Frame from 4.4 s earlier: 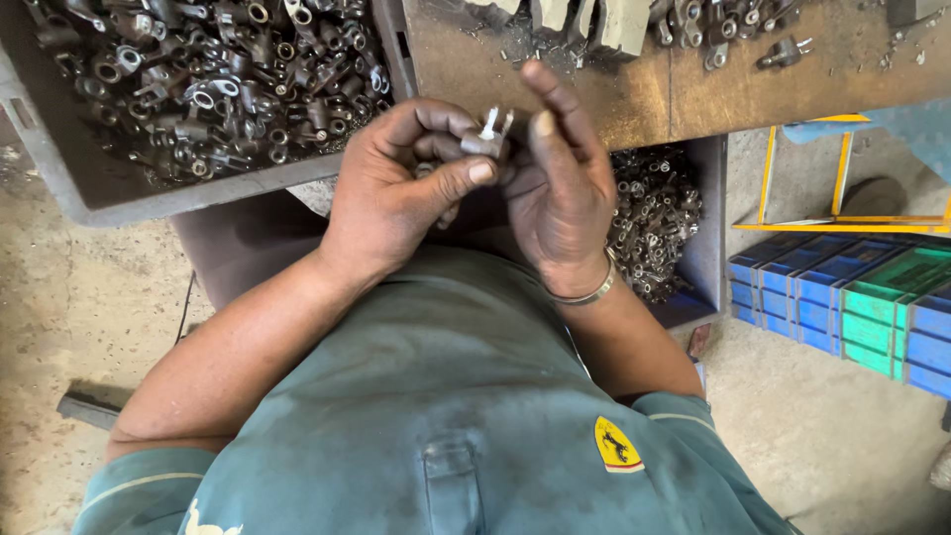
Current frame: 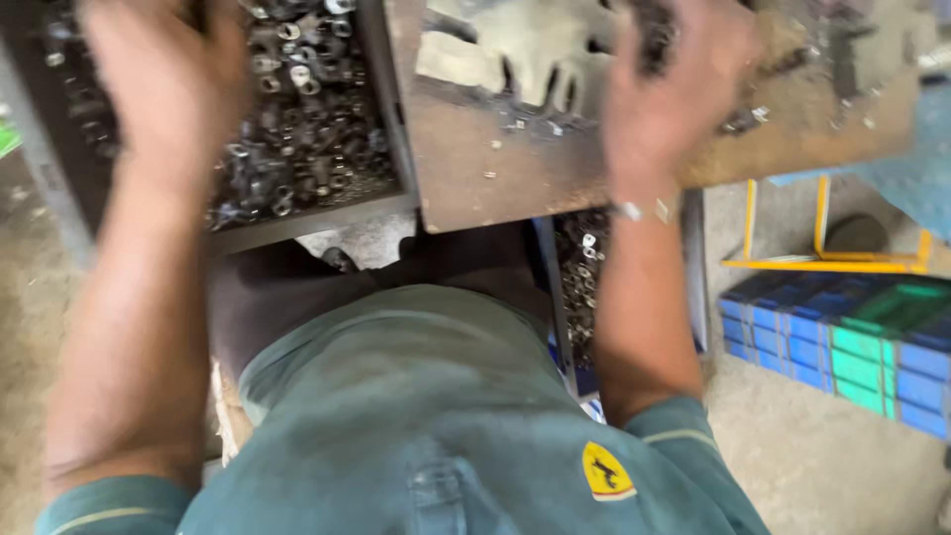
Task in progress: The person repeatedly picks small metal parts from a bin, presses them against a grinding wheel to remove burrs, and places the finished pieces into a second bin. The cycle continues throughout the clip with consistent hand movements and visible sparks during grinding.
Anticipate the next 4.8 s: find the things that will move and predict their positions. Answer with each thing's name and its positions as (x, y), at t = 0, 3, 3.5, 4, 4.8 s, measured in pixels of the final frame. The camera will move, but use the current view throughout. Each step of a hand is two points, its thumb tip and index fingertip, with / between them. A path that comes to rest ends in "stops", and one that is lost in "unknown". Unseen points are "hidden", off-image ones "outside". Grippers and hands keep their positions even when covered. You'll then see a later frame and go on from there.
small forked metal part: hidden (527, 58) (584, 42) (633, 28) hidden
left hand: (255, 5)/outside (398, 55)/(376, 52) (318, 104)/(297, 77) (337, 94)/(313, 63) (201, 113)/(194, 77)
right hand: (591, 31)/(635, 14) (500, 58)/(539, 34) unknown

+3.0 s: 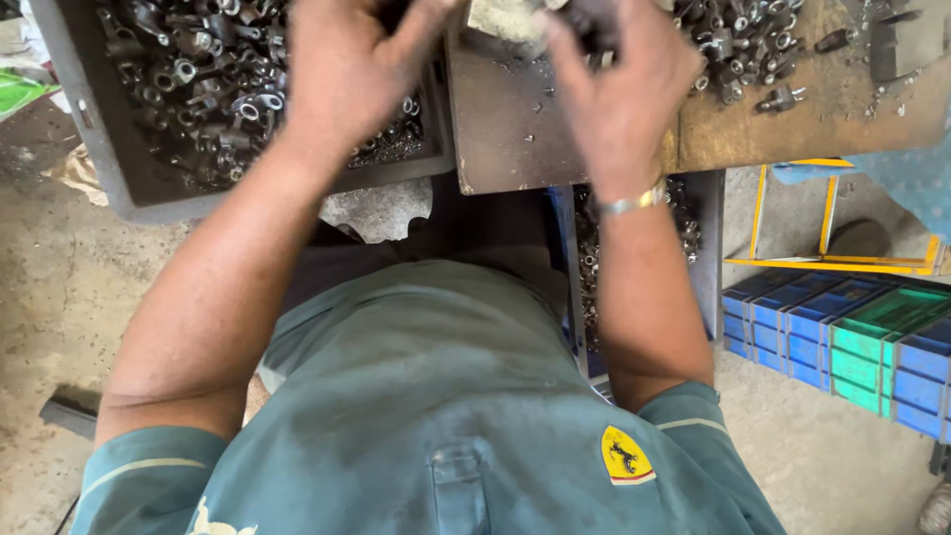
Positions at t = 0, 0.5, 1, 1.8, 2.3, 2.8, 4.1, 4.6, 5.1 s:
small forked metal part: (572, 21) (628, 9) outside hidden hidden hidden hidden hidden hidden
left hand: (442, 9)/(418, 7) (346, 67)/(326, 38) (372, 52)/(351, 18) (233, 66)/(228, 27) (191, 98)/(213, 65) (196, 44)/(196, 48) (429, 83)/(409, 69) (414, 111)/(399, 95) (396, 119)/(392, 99)

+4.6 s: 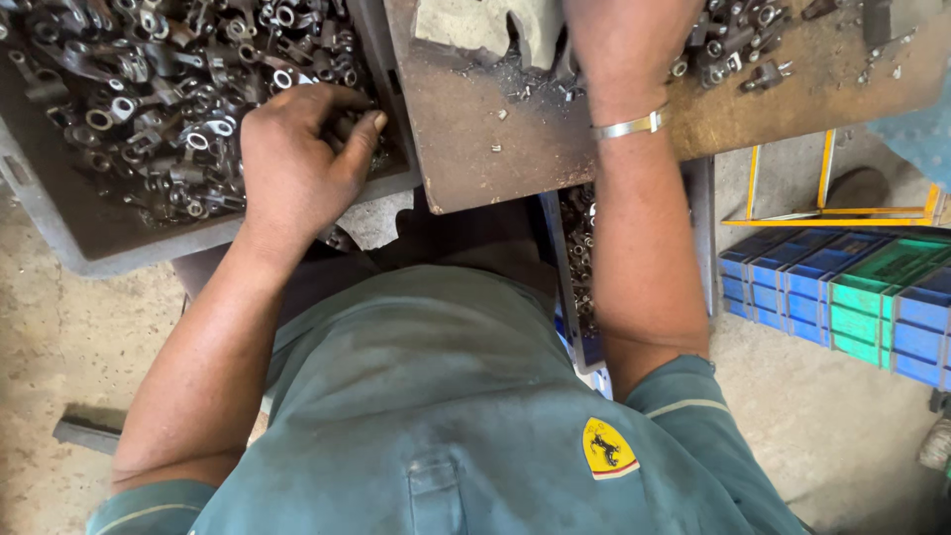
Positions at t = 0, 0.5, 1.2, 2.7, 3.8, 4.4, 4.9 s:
left hand: (377, 120)/(359, 105) (362, 126)/(355, 105) (294, 63)/(276, 31) (338, 105)/(339, 72) (329, 89)/(319, 77) (360, 93)/(348, 70) (357, 94)/(340, 77)

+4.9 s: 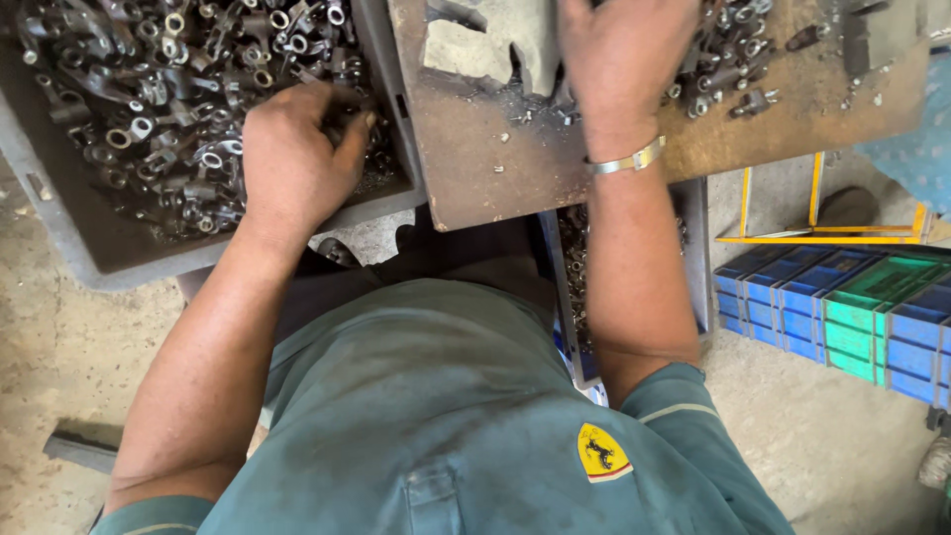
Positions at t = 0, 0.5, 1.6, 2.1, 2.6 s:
left hand: (365, 116)/(349, 100) (351, 114)/(350, 82) (342, 23)/(328, 12) (347, 80)/(340, 48) (337, 51)/(326, 24)
right hand: outside (552, 6)/outside (565, 18)/(607, 10) unknown

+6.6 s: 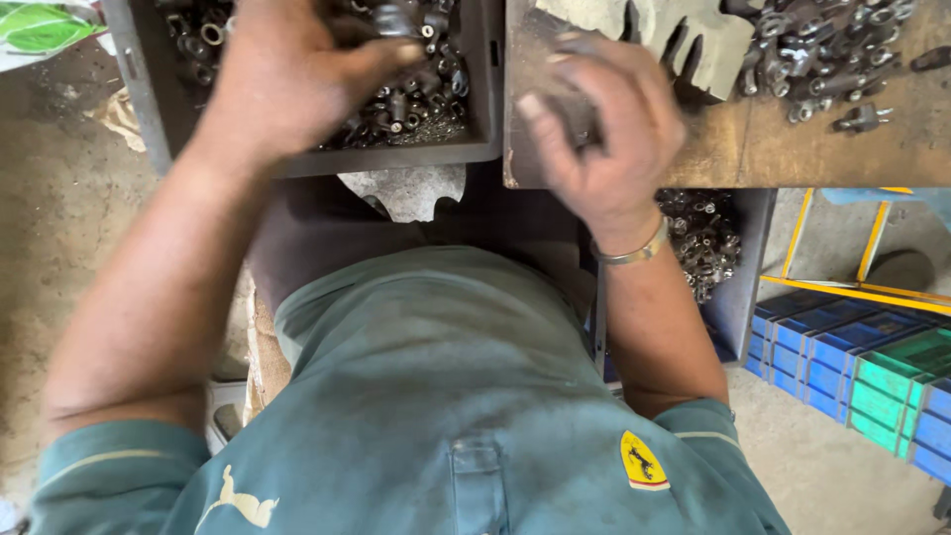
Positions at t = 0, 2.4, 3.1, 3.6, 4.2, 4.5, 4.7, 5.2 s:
left hand: (434, 39)/(423, 11) (527, 85)/(529, 34) (228, 26)/outside (260, 3)/outside (444, 50)/(429, 0) (332, 41)/(310, 6) (333, 52)/(316, 19) (328, 23)/(305, 6)
right hand: (526, 101)/(560, 64) (597, 72)/(640, 48) unknown

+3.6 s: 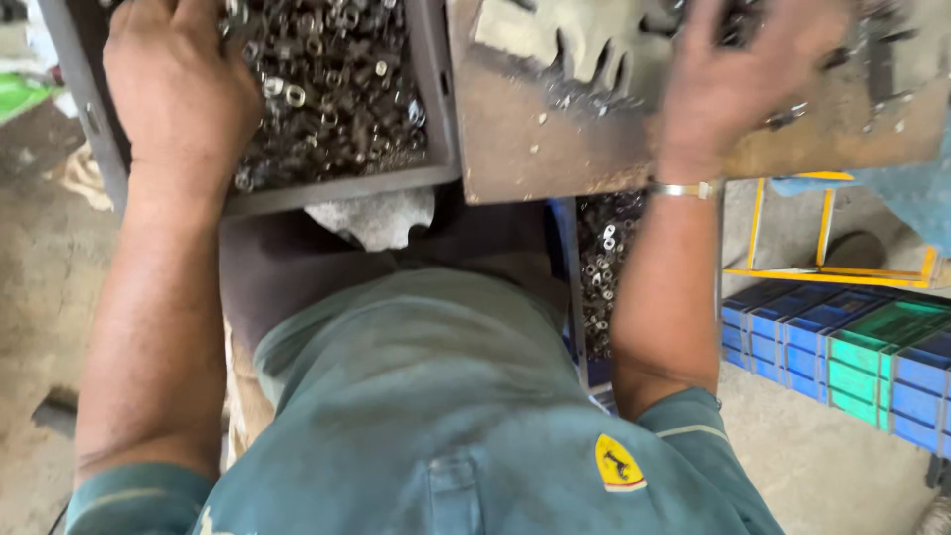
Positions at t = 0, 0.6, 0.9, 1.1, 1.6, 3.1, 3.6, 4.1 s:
small forked metal part: hidden (613, 9) (619, 5) (623, 3) outside hidden hidden hidden
left hand: (217, 55)/(210, 36) (397, 84)/(378, 40) (290, 84)/(266, 54) (292, 94)/(273, 65) (285, 68)/(262, 55) (380, 105)/(364, 75) (390, 117)/(372, 89) (391, 109)/(371, 85)
right hand: outside (591, 28)/(634, 8) outside unknown

